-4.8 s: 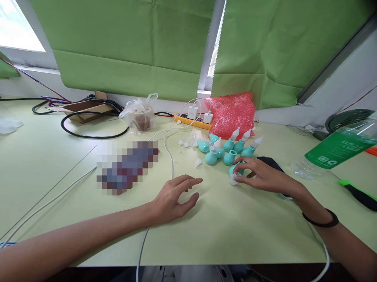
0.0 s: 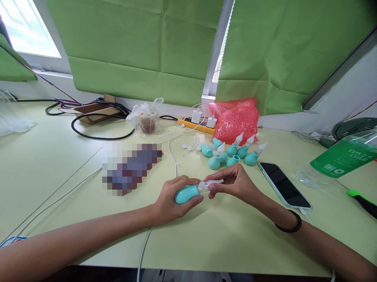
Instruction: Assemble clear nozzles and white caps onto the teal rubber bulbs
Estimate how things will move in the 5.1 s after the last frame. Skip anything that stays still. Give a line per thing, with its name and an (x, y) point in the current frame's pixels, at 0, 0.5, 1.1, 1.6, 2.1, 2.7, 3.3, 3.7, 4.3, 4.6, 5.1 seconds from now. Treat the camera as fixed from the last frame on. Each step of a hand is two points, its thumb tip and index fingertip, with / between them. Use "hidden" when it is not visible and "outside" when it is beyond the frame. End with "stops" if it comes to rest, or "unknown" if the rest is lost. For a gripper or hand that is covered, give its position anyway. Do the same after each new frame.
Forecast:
teal rubber bulb: (186, 194) (254, 166) stops
clear plastic nozzle: (203, 187) (260, 159) stops
white cone cap: (214, 183) (267, 154) (264, 155) stops
clear plastic nozzle: hidden hidden hidden hidden hidden (210, 186) (210, 191) (208, 183) (205, 185) (201, 185) (200, 184)
left hand: (202, 199)/(201, 186) (195, 191)/(202, 183) (192, 199)/(200, 195) (195, 203)/(197, 197) (194, 202)/(194, 198) (192, 188)/(199, 175) (189, 184)/(191, 176) (180, 170)/(181, 163) (184, 172)/(186, 173) (196, 183)/(197, 180) (195, 184)/(196, 182)
right hand: (210, 190)/(204, 182) (260, 157)/(261, 155) (253, 146)/(255, 127) (189, 147)/(188, 135) (180, 159)/(181, 155) (203, 188)/(197, 171) (203, 192)/(199, 176) (202, 185)/(202, 178) (203, 187)/(204, 183) (202, 189)/(195, 183) (200, 191)/(201, 181)

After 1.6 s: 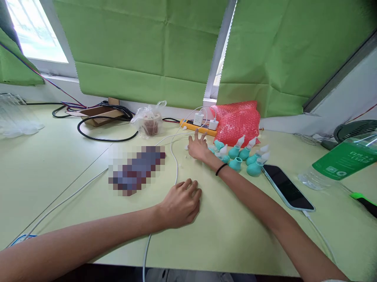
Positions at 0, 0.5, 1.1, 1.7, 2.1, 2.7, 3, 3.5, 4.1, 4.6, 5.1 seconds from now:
clear plastic nozzle: hidden hidden (213, 187) (213, 192) (212, 184) (209, 186) (205, 186) (204, 185) (204, 184) (205, 182) (203, 186)
left hand: (198, 203)/(200, 198) (198, 203)/(198, 198) (196, 189)/(202, 176) (192, 185)/(195, 177) (183, 171)/(184, 164) (188, 173)/(189, 174) (200, 184)/(201, 181) (199, 185)/(199, 183) (199, 184)/(202, 180) (200, 185)/(208, 183) (200, 184)/(202, 181)
right hand: (192, 148)/(191, 137) (183, 160)/(184, 156) (207, 189)/(201, 172) (206, 193)/(202, 177) (205, 186)/(206, 179) (207, 187)/(207, 184) (206, 190)/(199, 184) (204, 191)/(204, 182) (205, 190)/(203, 179) (205, 190)/(205, 179) (205, 193)/(203, 187)

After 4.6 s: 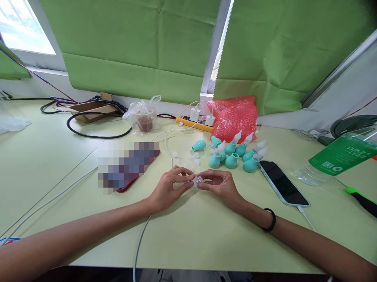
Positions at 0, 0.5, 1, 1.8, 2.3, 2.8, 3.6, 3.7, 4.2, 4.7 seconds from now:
teal rubber bulb: (199, 145) (199, 145) (199, 145) (199, 145) (191, 141) (207, 186) (212, 189) (211, 190) (210, 191) (207, 195)
clear plastic nozzle: (198, 180) (195, 184) (193, 189) (182, 170) (180, 169) (186, 171) (196, 187) (196, 187) (194, 192) (190, 194)
left hand: (193, 183)/(201, 180) (193, 182)/(196, 179) (197, 191)/(193, 187) (189, 171)/(184, 162) (187, 172)/(185, 163) (192, 176)/(186, 167) (198, 193)/(200, 187) (199, 194)/(200, 186) (200, 200)/(201, 190) (187, 178)/(185, 173)
right hand: (198, 188)/(198, 176) (198, 192)/(196, 185) (198, 194)/(195, 193) (207, 141)/(197, 132) (193, 146)/(189, 140) (200, 192)/(201, 188) (209, 187)/(205, 186) (208, 187)/(205, 187) (203, 199)/(202, 197) (197, 201)/(195, 193)

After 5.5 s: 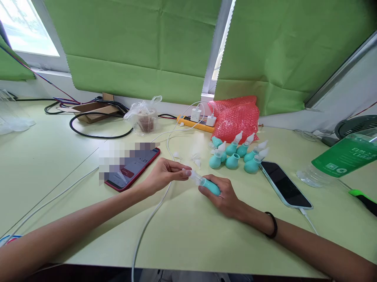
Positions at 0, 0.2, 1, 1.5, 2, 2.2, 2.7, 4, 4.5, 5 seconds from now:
teal rubber bulb: (211, 187) (211, 188) (210, 189) (213, 185) (239, 177) (250, 174) (247, 177) stops
clear plastic nozzle: (198, 179) (197, 181) (197, 183) (201, 182) (240, 169) (257, 164) hidden (256, 169) stops
white cone cap: (190, 174) (189, 175) (188, 177) (193, 179) (241, 164) (262, 157) hidden (262, 163) stops
left hand: (192, 174)/(193, 170) (192, 176)/(194, 173) (193, 179)/(195, 177) (194, 181)/(197, 174) (188, 182)/(197, 176) (186, 182)/(195, 171) (187, 183)/(188, 180) (183, 178)/(189, 170) (178, 181)/(182, 182) (176, 181)/(179, 182)

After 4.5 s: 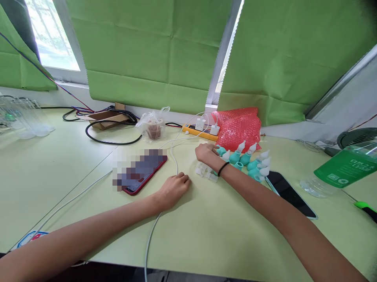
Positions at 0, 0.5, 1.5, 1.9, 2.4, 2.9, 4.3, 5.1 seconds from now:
clear plastic nozzle: hidden hidden (197, 183) (199, 184) (200, 180) (202, 183) (204, 185) (205, 184)
white cone cap: hidden hidden (205, 193) (205, 192) hidden hidden (212, 208) (212, 208)
left hand: (185, 187)/(189, 188) (183, 187)/(186, 188) (193, 181)/(193, 179) (197, 186)/(197, 183) (196, 182)/(196, 181) (199, 184)/(196, 182) (197, 183)/(194, 178) (197, 180)/(196, 177)
right hand: (196, 155)/(198, 151) (193, 157)/(194, 153) (202, 194)/(200, 181) (201, 192)/(199, 182) (205, 185)/(203, 178) (204, 190)/(208, 183) (205, 189)/(206, 179) (206, 190)/(208, 179)

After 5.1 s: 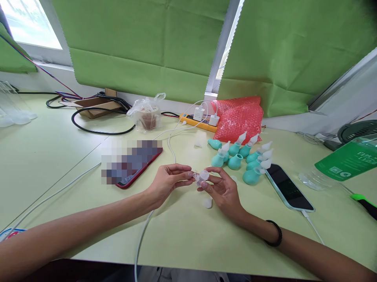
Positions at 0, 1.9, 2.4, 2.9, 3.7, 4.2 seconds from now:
clear plastic nozzle: (201, 178) (190, 181) (192, 180) (195, 176) (194, 176) (191, 170)
teal rubber bulb: (235, 162) (235, 162) (235, 162) (237, 161) (250, 155) (200, 178)
left hand: (193, 174)/(192, 170) (196, 182)/(194, 177) (196, 177)/(197, 173) (195, 177)/(196, 171) (194, 171)/(198, 172) (191, 167)/(191, 170)
right hand: (203, 184)/(205, 172) (246, 164)/(240, 157) (241, 181)/(232, 176) (231, 166)/(235, 163) (246, 158)/(242, 155) (201, 181)/(197, 174)

